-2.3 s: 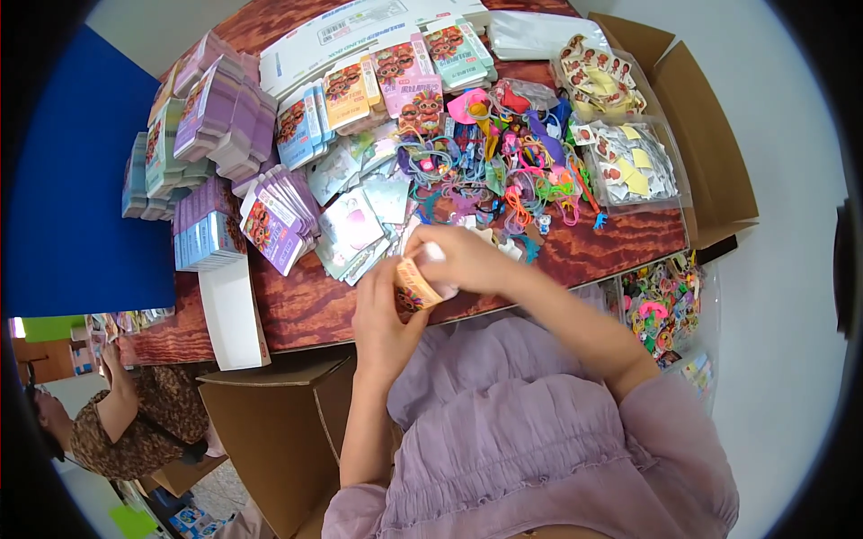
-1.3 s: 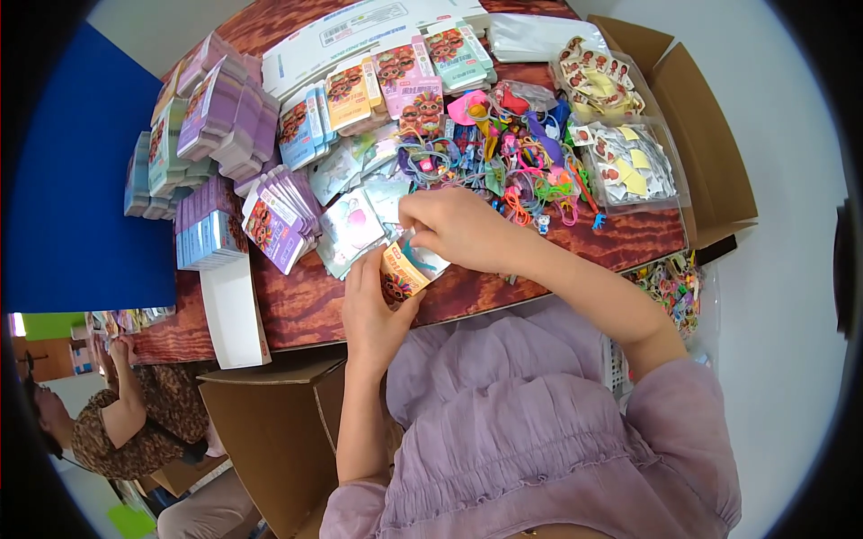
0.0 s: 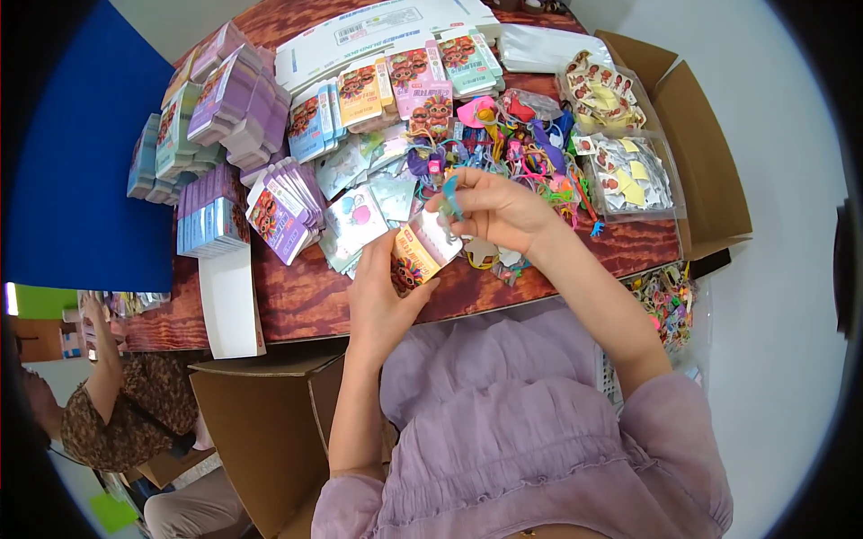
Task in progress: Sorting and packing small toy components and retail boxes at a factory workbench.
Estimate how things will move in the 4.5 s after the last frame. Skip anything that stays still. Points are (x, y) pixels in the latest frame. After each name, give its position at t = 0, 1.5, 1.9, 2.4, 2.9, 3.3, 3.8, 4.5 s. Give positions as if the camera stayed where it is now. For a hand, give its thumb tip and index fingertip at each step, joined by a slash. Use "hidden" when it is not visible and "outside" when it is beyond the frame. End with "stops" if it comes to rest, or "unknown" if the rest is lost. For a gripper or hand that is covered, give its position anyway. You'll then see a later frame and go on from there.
orange retail box: (415, 259) (392, 271) (398, 268) (407, 263) (414, 263) (421, 261) (431, 256) (466, 230)
teal plastic toy: (450, 197) (397, 253) (401, 255) hidden hidden hidden hidden hidden
left hand: (429, 283)/(397, 233) (420, 281)/(376, 244) (426, 275)/(376, 243) (431, 272)/(387, 236) (434, 273)/(391, 235) (438, 274)/(399, 233) (437, 275)/(406, 234) (483, 258)/(449, 208)
right hand: (456, 190)/(447, 184) (410, 258)/(396, 237) (422, 255)/(419, 243) (418, 249)/(420, 236) (451, 254)/(446, 240) (439, 249)/(435, 232) (433, 288)/(433, 268) (604, 183)/(614, 184)

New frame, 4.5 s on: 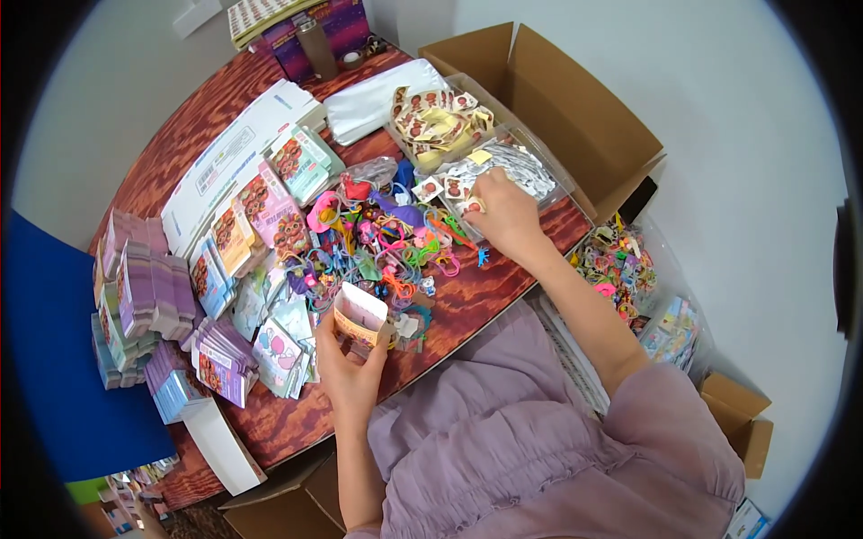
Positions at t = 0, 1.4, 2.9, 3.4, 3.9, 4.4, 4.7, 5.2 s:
orange retail box: (359, 321) (419, 204) (382, 273) (386, 274) (403, 275) (373, 313) (373, 319) (344, 323)
small cartoon sticker: hidden hidden (522, 162) (522, 148) (455, 201) (377, 282) (366, 293) (349, 310)
left hand: (384, 337)/(336, 309) (428, 213)/(425, 187) (408, 300)/(375, 253) (407, 304)/(377, 258) (410, 298)/(380, 256) (390, 323)/(349, 291) (391, 328)/(347, 297) (382, 325)/(325, 309)
right hand: (471, 205)/(481, 200) (445, 182)/(435, 171) (515, 160)/(516, 160) (519, 140)/(516, 145) (457, 197)/(457, 204) (387, 296)/(369, 279) (373, 302)/(345, 287) (371, 311)/(352, 284)

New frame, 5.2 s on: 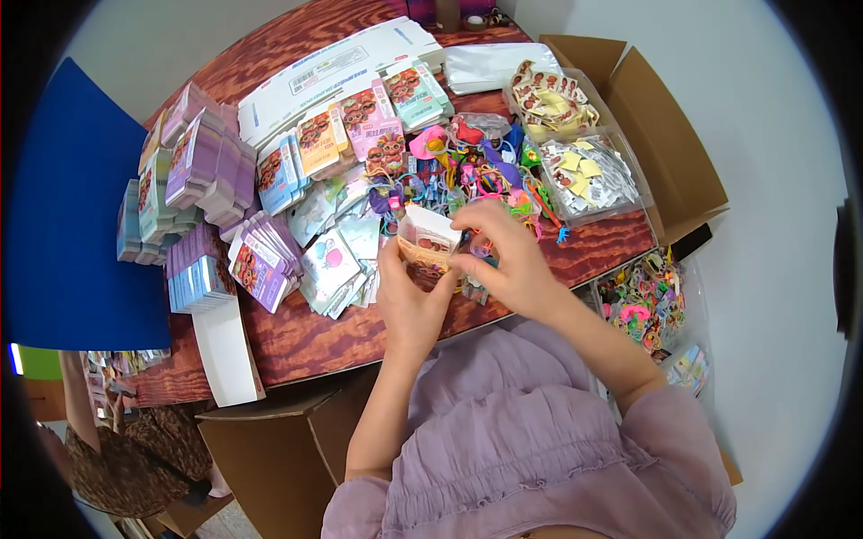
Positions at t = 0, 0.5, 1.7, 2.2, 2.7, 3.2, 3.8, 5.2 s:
orange retail box: (426, 252) (448, 281) (432, 314) (336, 348) (296, 345) stops
orange retail box: (321, 139) (321, 139) (321, 139) (321, 139) (321, 139) (321, 139) (319, 128) (416, 326)
stack of flat purple boxes: (264, 261) (264, 261) (264, 261) (264, 261) (262, 245) (263, 240) (265, 254) (265, 254)
left hand: (456, 269)/(405, 236) (446, 300)/(407, 249) (423, 320)/(398, 275) (321, 345)/(306, 317) (284, 252)/(236, 251) (296, 248)/(252, 230) (344, 147)/(299, 133) (432, 331)/(427, 300)
right hand: (462, 247)/(458, 213) (466, 253)/(456, 224) (450, 290)/(438, 281) (436, 302)/(420, 287) (409, 310)/(397, 299) (412, 317)/(401, 307) (416, 314)/(406, 304) (427, 302)/(419, 290)

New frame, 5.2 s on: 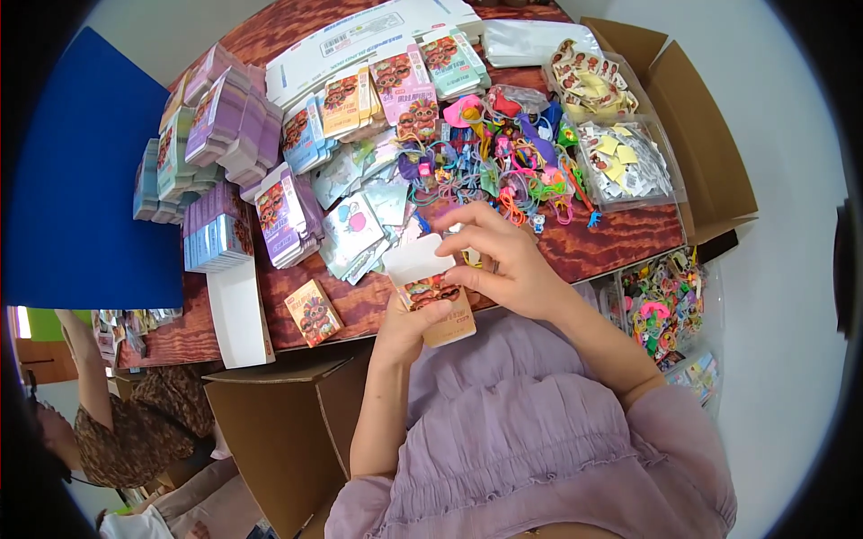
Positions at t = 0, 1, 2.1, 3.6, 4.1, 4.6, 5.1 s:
orange retail box: (437, 299) (461, 300) (400, 273) (397, 278) (402, 263) (416, 256) (387, 256)
balloon-print card packet: (352, 225) (352, 225) (352, 225) (423, 248) (426, 234) hidden hidden
left hand: (453, 306)/(449, 273) (439, 295)/(414, 256) (437, 288)/(381, 235) (407, 293)/(371, 256) (415, 280)/(382, 235) (423, 279)/(392, 234) (406, 274)/(366, 235)
right hand: (451, 274)/(443, 261) (466, 271)/(467, 263) (428, 246)/(425, 250) (433, 227)/(448, 222) (425, 238)/(436, 219) (459, 239)/(466, 226) (542, 180)/(547, 172)

